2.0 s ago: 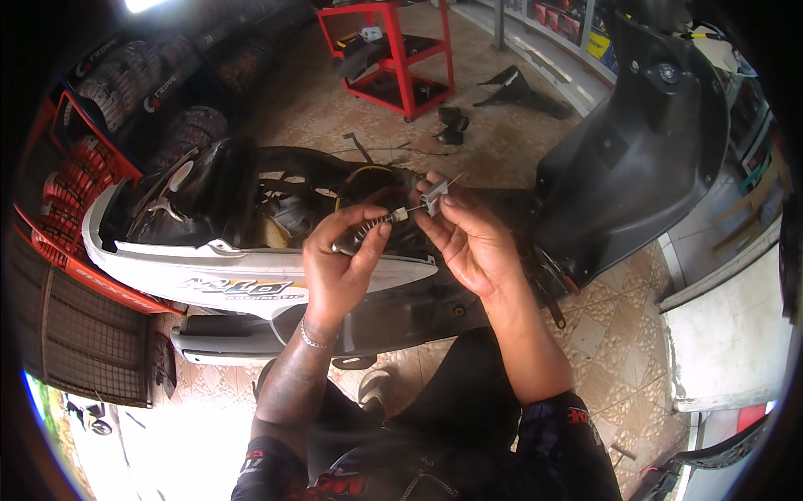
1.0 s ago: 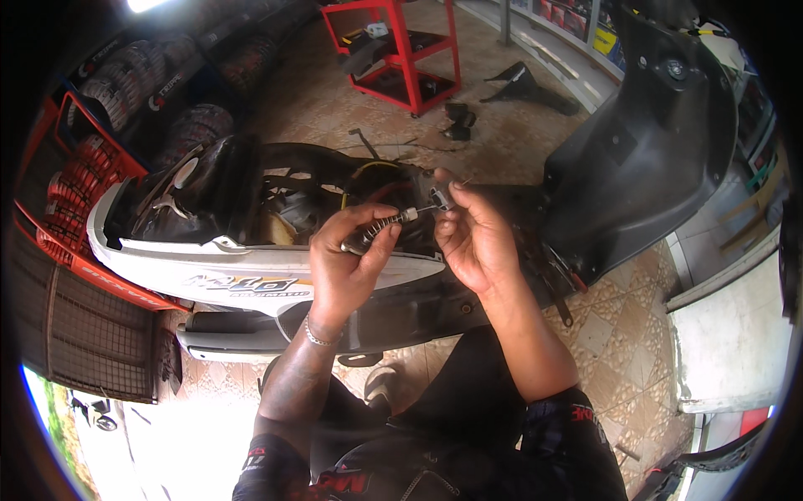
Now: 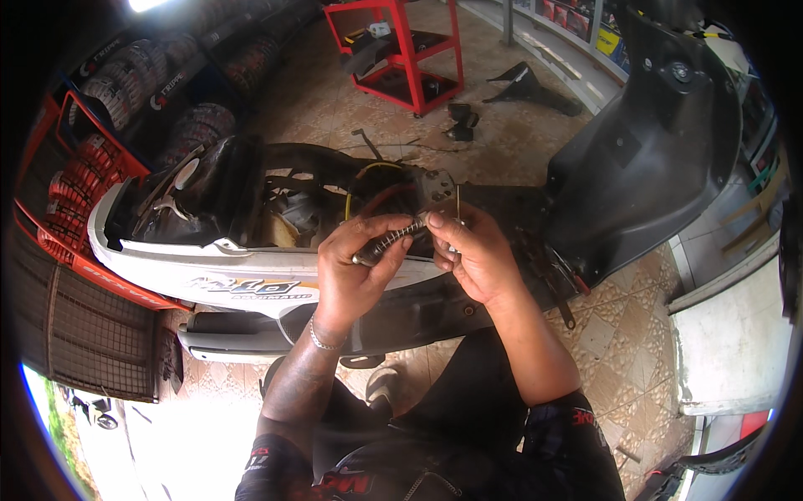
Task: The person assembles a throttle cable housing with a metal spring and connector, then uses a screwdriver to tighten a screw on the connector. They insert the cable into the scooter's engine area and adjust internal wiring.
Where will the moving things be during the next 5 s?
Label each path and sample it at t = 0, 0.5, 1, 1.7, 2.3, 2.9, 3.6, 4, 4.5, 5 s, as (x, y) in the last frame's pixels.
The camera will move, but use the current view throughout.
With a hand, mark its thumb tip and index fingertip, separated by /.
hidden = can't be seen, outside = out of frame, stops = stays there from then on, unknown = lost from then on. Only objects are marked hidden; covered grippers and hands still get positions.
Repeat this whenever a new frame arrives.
metal throttle slide with brass needle: (454, 245) (456, 250) (459, 220) (463, 200) (470, 197) (457, 201) (446, 203) stops
right hand: (432, 215)/(430, 220) (440, 212)/(433, 229) (432, 218)/(416, 212) (479, 193)/(455, 184) (480, 196)/(466, 196) (468, 203)/(464, 180) (467, 208)/(444, 189) stops

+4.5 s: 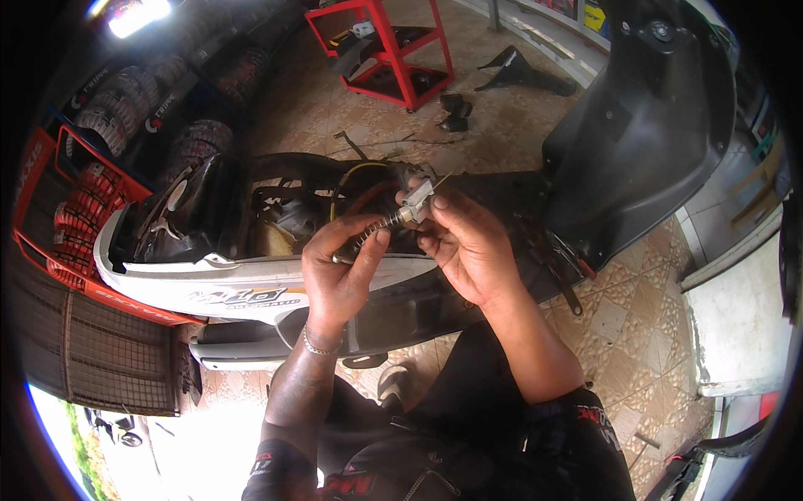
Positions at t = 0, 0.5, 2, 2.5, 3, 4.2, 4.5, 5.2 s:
left hand: (381, 233)/(377, 222) (381, 234)/(377, 222) (384, 234)/(380, 222) (393, 240)/(386, 226) (400, 243)/(392, 222) (389, 250)/(381, 224) (388, 247)/(383, 220) (394, 254)/(380, 204)
right hand: (442, 200)/(419, 186) (441, 203)/(420, 184) (436, 208)/(424, 180) (436, 210)/(425, 181) (440, 207)/(429, 179) (427, 202)/(412, 182) (430, 204)/(415, 194) (437, 202)/(427, 203)

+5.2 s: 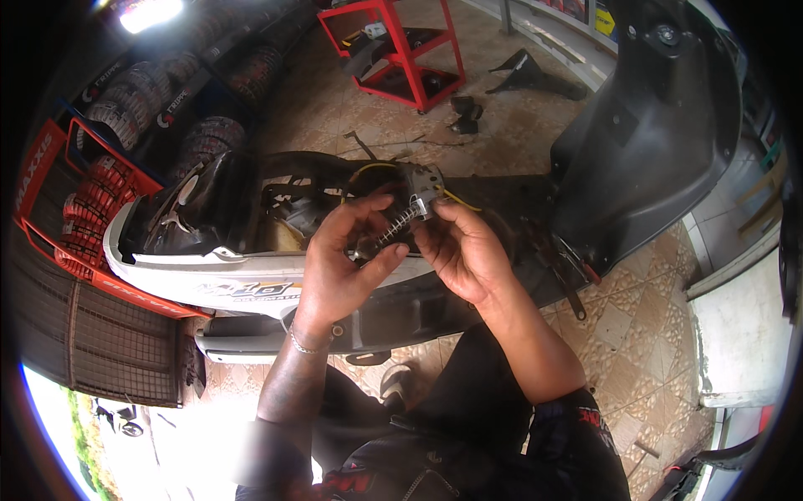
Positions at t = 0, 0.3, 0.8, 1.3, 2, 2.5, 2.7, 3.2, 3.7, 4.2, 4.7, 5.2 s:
metal throttle slide with brass needle: (420, 207) (426, 204) (394, 246) (387, 259) (375, 279) (384, 282) (380, 283) (374, 279) (374, 283) (375, 280) (375, 277) (368, 279)
throttle cable end with coil spring and cap: (389, 230) (385, 222) (347, 248) (336, 260) (328, 270) (335, 272) (335, 271) (330, 268) (327, 274) (329, 271) (330, 268) (321, 265)
screwdriver with red-orange handle: (582, 266) (582, 266) (582, 266) (582, 266) (582, 266) (582, 266) (582, 266) (582, 266) (582, 266) (570, 258) (610, 233) (514, 161)
left hand: (398, 252)/(385, 203) (393, 245)/(348, 177) (358, 287)/(285, 250) (366, 313)/(309, 282) (374, 293)/(368, 265) (379, 293)/(377, 267) (380, 292)/(372, 263) (375, 292)/(366, 258) (373, 294)/(366, 265) (374, 290)/(366, 261) (374, 285)/(368, 258) (362, 287)/(359, 259)
right hand: (442, 203)/(432, 204) (443, 205)/(434, 202) (407, 250)/(400, 236) (396, 266)/(398, 254) (390, 287)/(387, 281) (406, 292)/(402, 269) (398, 293)/(396, 273) (392, 289)/(392, 274) (566, 245)/(572, 239) (589, 256)/(591, 260) (648, 244)/(663, 202) (638, 124)/(559, 89)

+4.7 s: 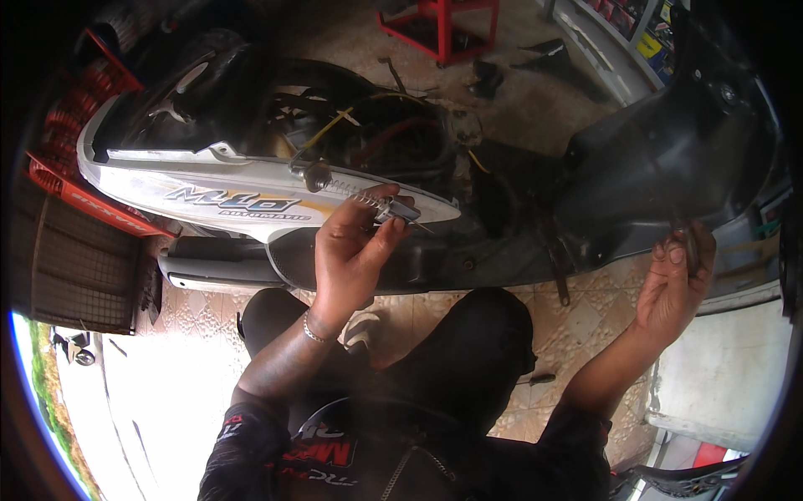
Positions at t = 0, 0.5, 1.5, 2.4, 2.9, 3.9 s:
metal throttle slide with brass needle: (399, 212) (394, 212) (384, 208) (383, 200) (387, 201) (390, 206)
throttle cable end with coil spring and cap: (348, 192) (340, 185) (333, 174) stops
screwdriver with red-orange handle: (685, 232) (653, 143) (520, 161) (458, 245) (441, 234) (361, 45)
left hand: (396, 220)/(394, 189) (386, 220)/(386, 187) (362, 206)/(378, 180) (363, 208)/(375, 182) (367, 208)/(376, 180) (369, 209)/(374, 189)
right hand: (676, 253)/(693, 223) (725, 159)/(680, 100) (413, 189)/(441, 135) (376, 222)/(372, 207) (385, 218)/(381, 209) (336, 122)/(342, 119)

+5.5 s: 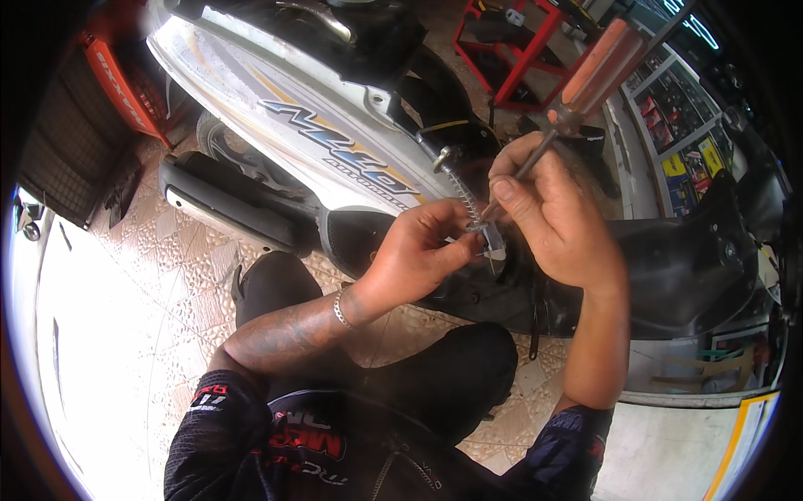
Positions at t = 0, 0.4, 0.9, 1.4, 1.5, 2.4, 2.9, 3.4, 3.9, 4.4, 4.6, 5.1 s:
metal throttle slide with brass needle: (492, 242) (494, 251) (497, 248) (493, 245) (492, 245) (492, 249) (493, 245) (488, 245) (487, 254) (489, 267) (490, 271) (489, 259)
throttle cable end with coil spring and cap: (459, 188) (469, 204) (466, 196) (467, 196) (466, 197) (467, 211) (465, 204) (461, 203) (462, 214) (463, 228) (464, 231) (462, 219)
screwdriver with red-orange handle: (560, 128) (512, 120) (563, 122) (534, 119) (528, 122) (512, 127) (583, 125) (526, 120) (501, 127) (492, 141) (494, 147) (531, 113)
left hand: (479, 243)/(484, 225) (480, 252)/(484, 237) (479, 246)/(487, 227) (479, 252)/(484, 229) (478, 253)/(483, 230) (475, 257)/(479, 237) (479, 252)/(486, 225) (476, 251)/(483, 226) (472, 260)/(480, 234) (474, 270)/(483, 244) (474, 273)/(483, 250) (476, 262)/(481, 243)
right hand: (500, 184)/(498, 174) (488, 181)/(491, 177) (514, 166)/(511, 168) (496, 171)/(498, 171) (493, 177)/(495, 173) (482, 185)/(490, 185) (525, 167)/(521, 165) (492, 173)/(495, 173) (479, 192)/(487, 188) (480, 211)/(485, 200) (482, 216)/(485, 203) (516, 151)/(503, 164)

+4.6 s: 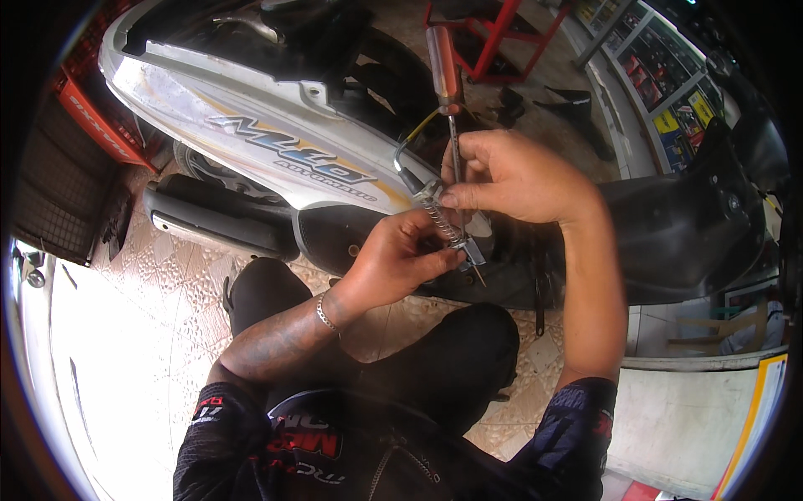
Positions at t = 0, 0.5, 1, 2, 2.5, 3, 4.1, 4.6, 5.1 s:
metal throttle slide with brass needle: (472, 253) (466, 241) (454, 237) (401, 222) (403, 218) (406, 223) (408, 241) stops
throttle cable end with coil spring and cap: (438, 215) (431, 203) (423, 192) (391, 162) (392, 161) (393, 163) (393, 180) stops
screwdriver with red-orange handle: (453, 121) (484, 78) (507, 162) (496, 199) (476, 196) (539, 103) (434, 81) (549, 121) (562, 282)
left hand: (454, 258)/(461, 232) (452, 246)/(455, 225) (447, 237)/(455, 205) (384, 225)/(413, 203) (383, 228)/(417, 205) (384, 230)/(420, 203) (391, 247)/(424, 223) stops
right hand: (451, 197)/(453, 183) (473, 121)/(465, 138) (469, 243)/(500, 219) (404, 249)/(455, 242) (421, 242)/(454, 235) (508, 127)/(482, 139) (400, 137)/(398, 149) (484, 142)/(473, 147) (448, 257)/(487, 248)

